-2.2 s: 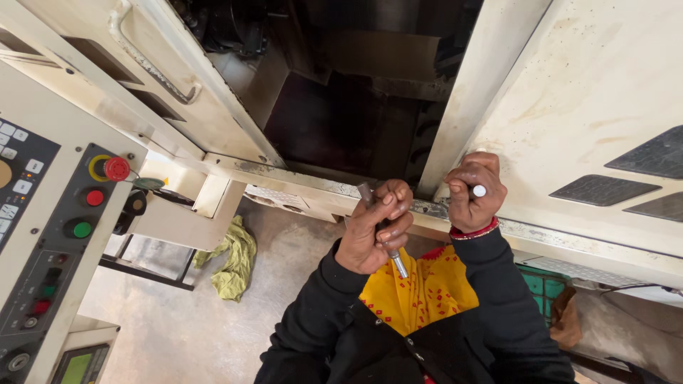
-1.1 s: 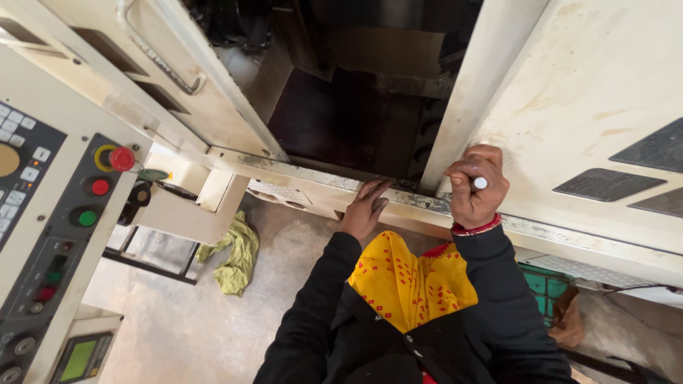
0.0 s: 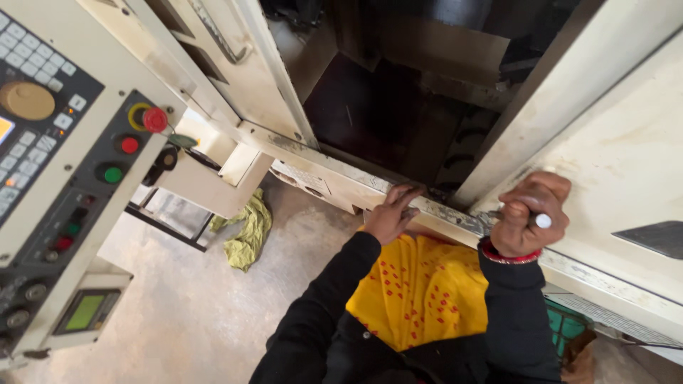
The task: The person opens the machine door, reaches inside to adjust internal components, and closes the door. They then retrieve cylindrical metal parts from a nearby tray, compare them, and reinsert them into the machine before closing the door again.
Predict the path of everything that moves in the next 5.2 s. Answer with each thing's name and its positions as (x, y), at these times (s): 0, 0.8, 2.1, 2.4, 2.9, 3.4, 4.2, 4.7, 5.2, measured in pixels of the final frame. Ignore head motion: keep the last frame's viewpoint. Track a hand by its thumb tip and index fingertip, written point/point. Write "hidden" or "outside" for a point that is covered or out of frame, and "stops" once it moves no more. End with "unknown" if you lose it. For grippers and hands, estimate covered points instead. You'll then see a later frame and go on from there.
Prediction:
cream sliding machine door with long handle: (229, 59) (229, 59) (229, 59) (229, 59) (229, 59) (229, 59) (229, 59) (229, 59) (180, 26)
cream sliding machine door with chrome handle: (608, 171) (608, 171) (608, 171) (608, 171) (608, 171) (608, 171) (608, 171) (608, 171) (652, 167)
machined steel rod: (407, 214) (412, 214) (410, 216) (410, 216) (411, 216) (411, 216) (411, 216) (255, 114) (215, 47)
dark steel rod: (534, 220) (533, 220) (521, 218) (519, 217) (521, 217) (520, 218) (521, 219) (557, 249) (562, 214)
left hand: (416, 210)/(421, 188) (418, 215)/(423, 190) (417, 211)/(421, 192) (418, 211)/(422, 191) (418, 212)/(421, 192) (418, 212)/(421, 191) (418, 211)/(421, 191) (265, 110)/(249, 95) (225, 34)/(223, 32)
right hand: (514, 206)/(508, 195) (530, 215)/(530, 196) (510, 206)/(509, 196) (510, 209)/(506, 195) (510, 209)/(506, 196) (509, 208)/(507, 196) (508, 207)/(505, 196) (602, 244)/(582, 209) (546, 206)/(528, 209)

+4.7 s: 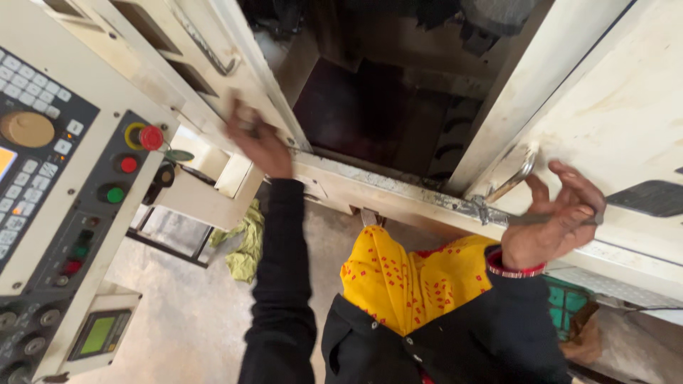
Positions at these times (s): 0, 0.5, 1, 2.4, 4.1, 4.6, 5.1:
cream sliding machine door with long handle: (192, 59) (173, 44) (155, 10) (242, 119) stops
cream sliding machine door with chrome handle: (614, 128) (628, 134) outside hidden hidden hidden hidden
machined steel rod: (248, 124) (204, 62) (161, 59) (320, 144) hidden (339, 151) (324, 130)
dark steel rod: (550, 219) (551, 186) outside (409, 131) hidden outside outside
half-machined steel rod: hidden hidden outside outside (298, 25) (293, 15) (417, 99)
left hand: (257, 118)/(240, 105) (213, 48)/(210, 47) (165, 39)/(164, 36) (348, 145)/(361, 134) (341, 152)/(348, 138) (343, 151)/(351, 134) (329, 128)/(331, 115)
right hand: (590, 209)/(568, 180) (535, 181)/(519, 187) outside (401, 134)/(407, 124) (306, 13)/outside (302, 7)/outside (328, 100)/(333, 51)

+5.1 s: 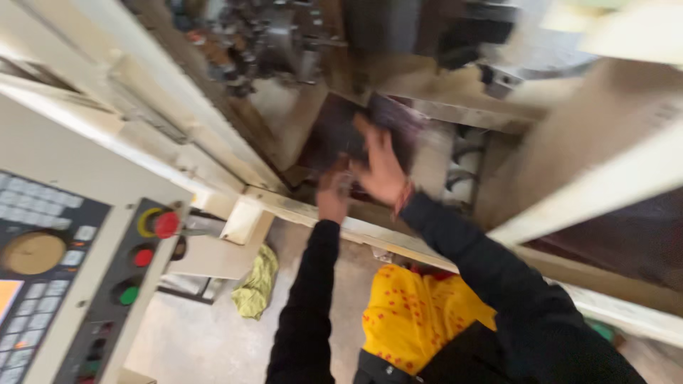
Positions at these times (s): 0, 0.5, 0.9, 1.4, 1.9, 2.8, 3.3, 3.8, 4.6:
machined steel rod: (344, 183) (671, 268) outside (612, 225) (587, 272) (586, 273) (583, 271) (584, 275) (588, 276)
half-machined steel rod: (455, 162) (668, 296) outside outside hidden hidden hidden hidden hidden
machined steel rod: hidden outside outside (647, 200) (600, 273) stops
left hand: (348, 181)/(350, 168) outside outside (638, 191)/(637, 197) (586, 273)/(592, 261) (588, 277)/(588, 264) (582, 276)/(585, 262) (581, 280)/(588, 267) (586, 279)/(588, 268)
right hand: (352, 163)/(358, 115) (639, 293)/(649, 282) outside outside outside outside unknown

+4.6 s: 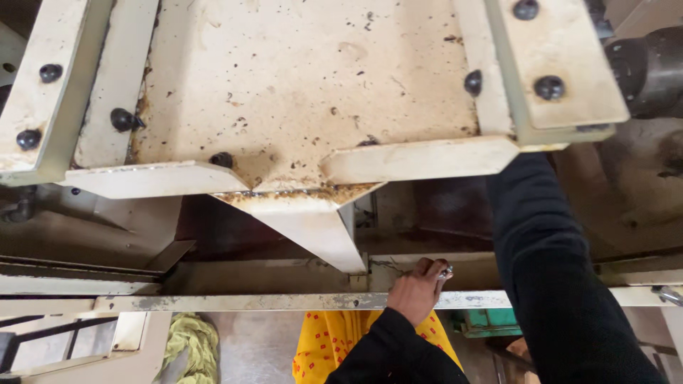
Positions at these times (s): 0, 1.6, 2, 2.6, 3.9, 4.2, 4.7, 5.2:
cream sliding machine door with long handle: (69, 284) (69, 284) (69, 284) (69, 284) (69, 284) (69, 284) (69, 284) outside
cream sliding machine door with chrome handle: outside outside outside (648, 268) (439, 284) (429, 287) (432, 324) (469, 300)
machined steel rod: (443, 274) (438, 266) (439, 265) (444, 260) outside outside outside (2, 326)
machined steel rod: (447, 271) (443, 263) (444, 262) (447, 256) outside outside (59, 380) (9, 316)
left hand: (442, 278)/(442, 267) (441, 270)/(437, 258) (443, 269)/(440, 254) (441, 266)/(440, 252) outside outside (3, 374)/(9, 369) outside
right hand: (483, 62)/(488, 45) (542, 113)/(538, 114) outside outside/(675, 273) (457, 264)/(484, 246) (448, 268)/(481, 249) (430, 288)/(453, 281) (430, 281)/(452, 275)

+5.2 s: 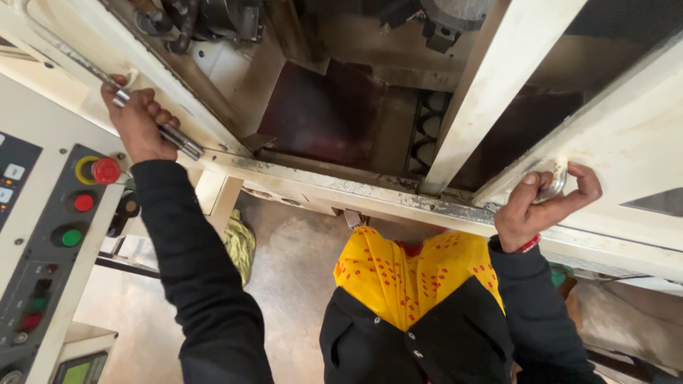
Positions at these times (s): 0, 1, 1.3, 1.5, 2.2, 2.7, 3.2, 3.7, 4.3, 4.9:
cream sliding machine door with long handle: (112, 69) (248, 83) (291, 92) (314, 98) (325, 113) stops
cream sliding machine door with chrome handle: (614, 155) (648, 140) (611, 137) (611, 137) (600, 158) stops
machined steel rod: (158, 127) (341, 141) (397, 159) (437, 172) (414, 220) (418, 246) (405, 244) (425, 275) (431, 264) (430, 264)
machined steel rod: (162, 122) (350, 139) (406, 157) (447, 172) (419, 219) (424, 243) (412, 241) (433, 276) (441, 264) (439, 264)
left hand: (147, 98)/(127, 85) (367, 147)/(369, 125) (419, 162)/(426, 131) (456, 176)/(458, 128) (430, 195)/(424, 173) (406, 211)/(424, 207) (408, 238)/(423, 240) (432, 274)/(443, 274) (434, 285)/(441, 276) (434, 287)/(439, 277)
right hand: (536, 178)/(564, 172) (493, 174)/(530, 158) (477, 173)/(514, 155) (474, 173)/(513, 154) (452, 211)/(488, 191) (426, 261)/(415, 257) (428, 273)/(430, 269) (433, 251)/(422, 237) (456, 269)/(441, 219) (448, 269)/(442, 229)

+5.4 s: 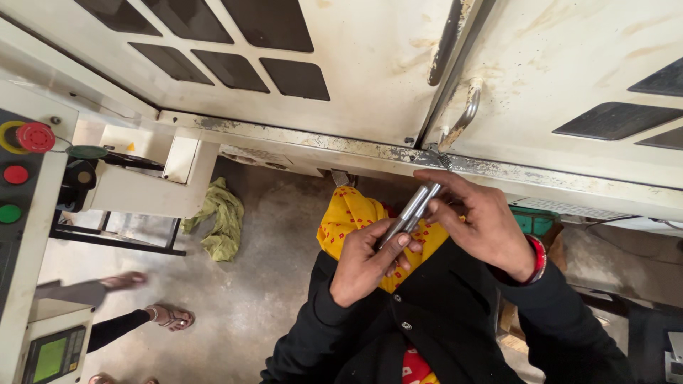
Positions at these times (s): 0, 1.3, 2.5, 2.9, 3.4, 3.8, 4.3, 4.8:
machined steel rod: (403, 217) (409, 220) (425, 216) (427, 213) (429, 213) (431, 211) (431, 215) (454, 221)
machined steel rod: (414, 215) (415, 217) (430, 214) (432, 211) (434, 212) (442, 212) (443, 216) (463, 227)
left hand: (405, 237)/(415, 228) (415, 229)/(409, 209) (428, 227)/(423, 206) (427, 224)/(423, 204) (432, 222)/(429, 202) (432, 227)/(434, 213) (432, 232)/(437, 222) (448, 237)/(456, 234)
right hand: (433, 206)/(419, 174) (432, 210)/(426, 190) (454, 201)/(440, 190) (445, 217)/(439, 188) (453, 210)/(443, 189) (508, 179)/(503, 167) (462, 211)/(452, 202) (457, 229)/(437, 211)

